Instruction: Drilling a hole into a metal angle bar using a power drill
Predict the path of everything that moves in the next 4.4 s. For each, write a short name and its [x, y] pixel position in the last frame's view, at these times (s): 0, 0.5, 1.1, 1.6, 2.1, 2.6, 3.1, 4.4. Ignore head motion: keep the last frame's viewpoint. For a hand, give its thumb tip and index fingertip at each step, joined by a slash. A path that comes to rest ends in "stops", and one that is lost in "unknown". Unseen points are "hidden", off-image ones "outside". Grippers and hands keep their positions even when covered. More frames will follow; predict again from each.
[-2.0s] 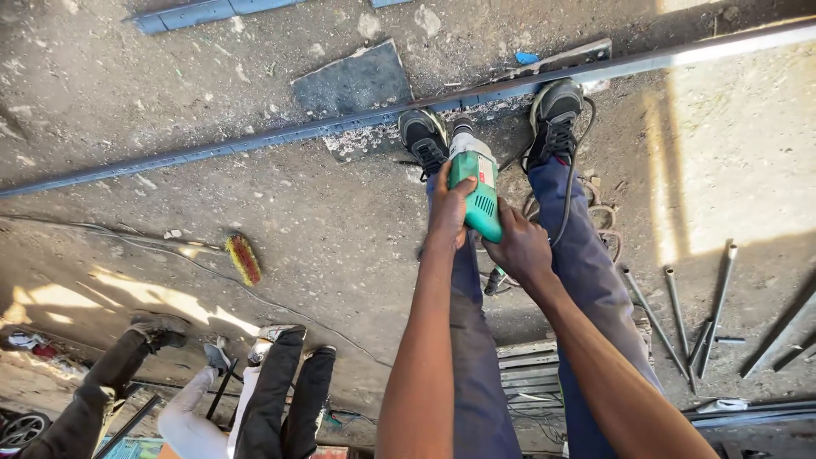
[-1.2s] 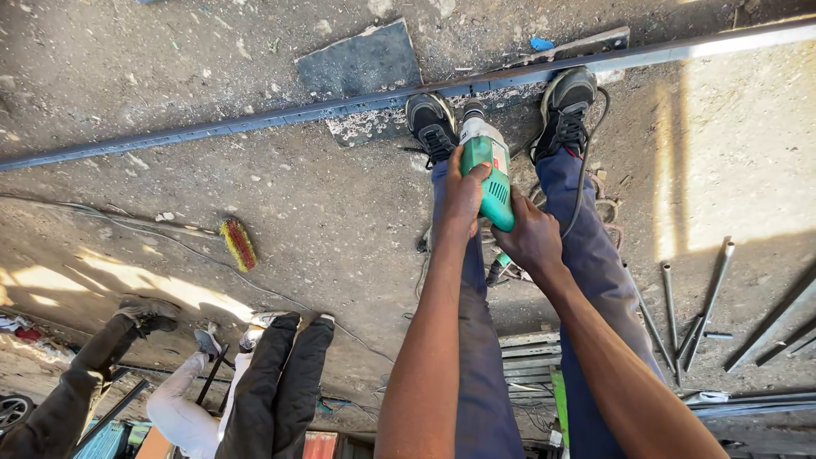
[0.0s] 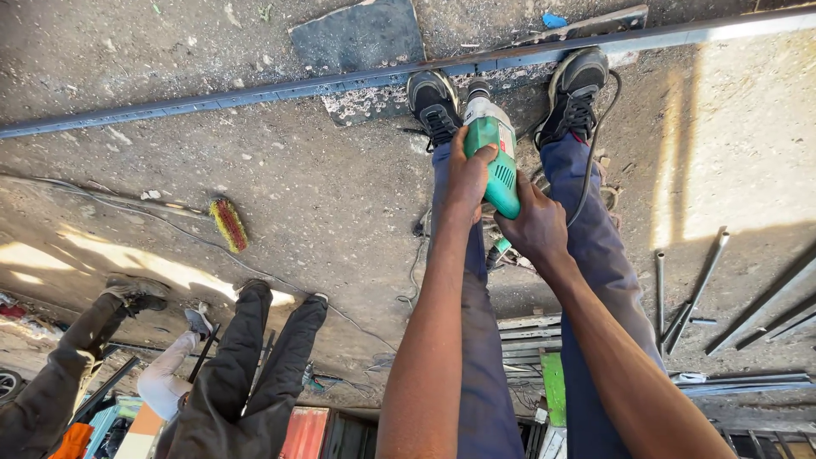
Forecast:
left hand: [498, 140]/[467, 122] [475, 154]/[467, 143] [459, 150]/[471, 140] [458, 160]/[474, 147] [450, 159]/[468, 146] stops
right hand: [504, 211]/[515, 170] [503, 212]/[515, 170] [505, 219]/[512, 166] [509, 220]/[512, 165] [493, 223]/[504, 171] [492, 220]/[504, 170] [488, 221]/[501, 173] [497, 213]/[505, 170]

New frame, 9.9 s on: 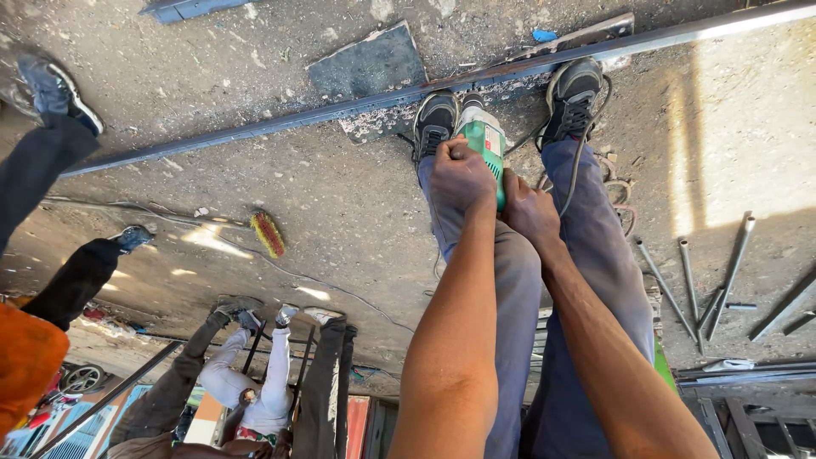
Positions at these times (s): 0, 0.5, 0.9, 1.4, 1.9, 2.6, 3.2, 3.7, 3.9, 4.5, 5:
right hand: [504, 208]/[507, 169] [510, 204]/[508, 168] [506, 200]/[515, 184] [506, 203]/[518, 185] [506, 199]/[520, 187] [510, 211]/[509, 171] stops

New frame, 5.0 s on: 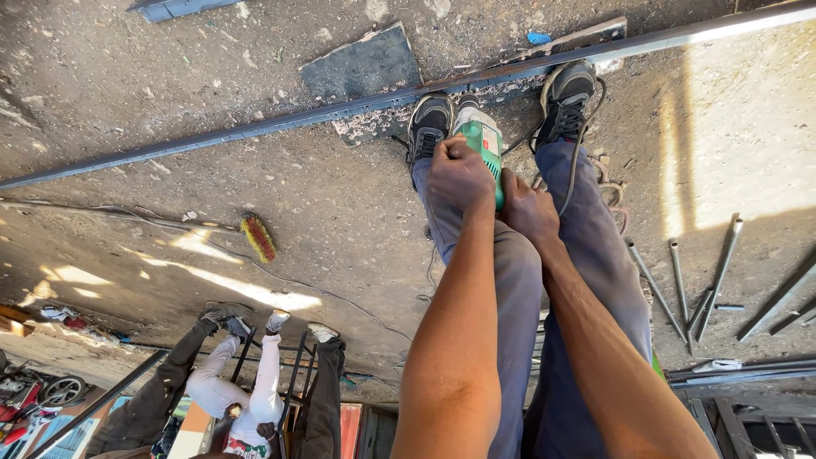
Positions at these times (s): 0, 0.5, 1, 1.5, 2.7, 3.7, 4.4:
left hand: [455, 154]/[465, 143] [456, 151]/[465, 140] [462, 151]/[472, 141] [461, 152]/[470, 141] [468, 170]/[470, 166] [465, 166]/[473, 163] [463, 162]/[473, 158]
right hand: [501, 209]/[505, 169] [500, 207]/[504, 170] [503, 207]/[508, 170] [503, 209]/[507, 173] [488, 226]/[494, 201] [503, 212]/[501, 188] [510, 205]/[508, 183]

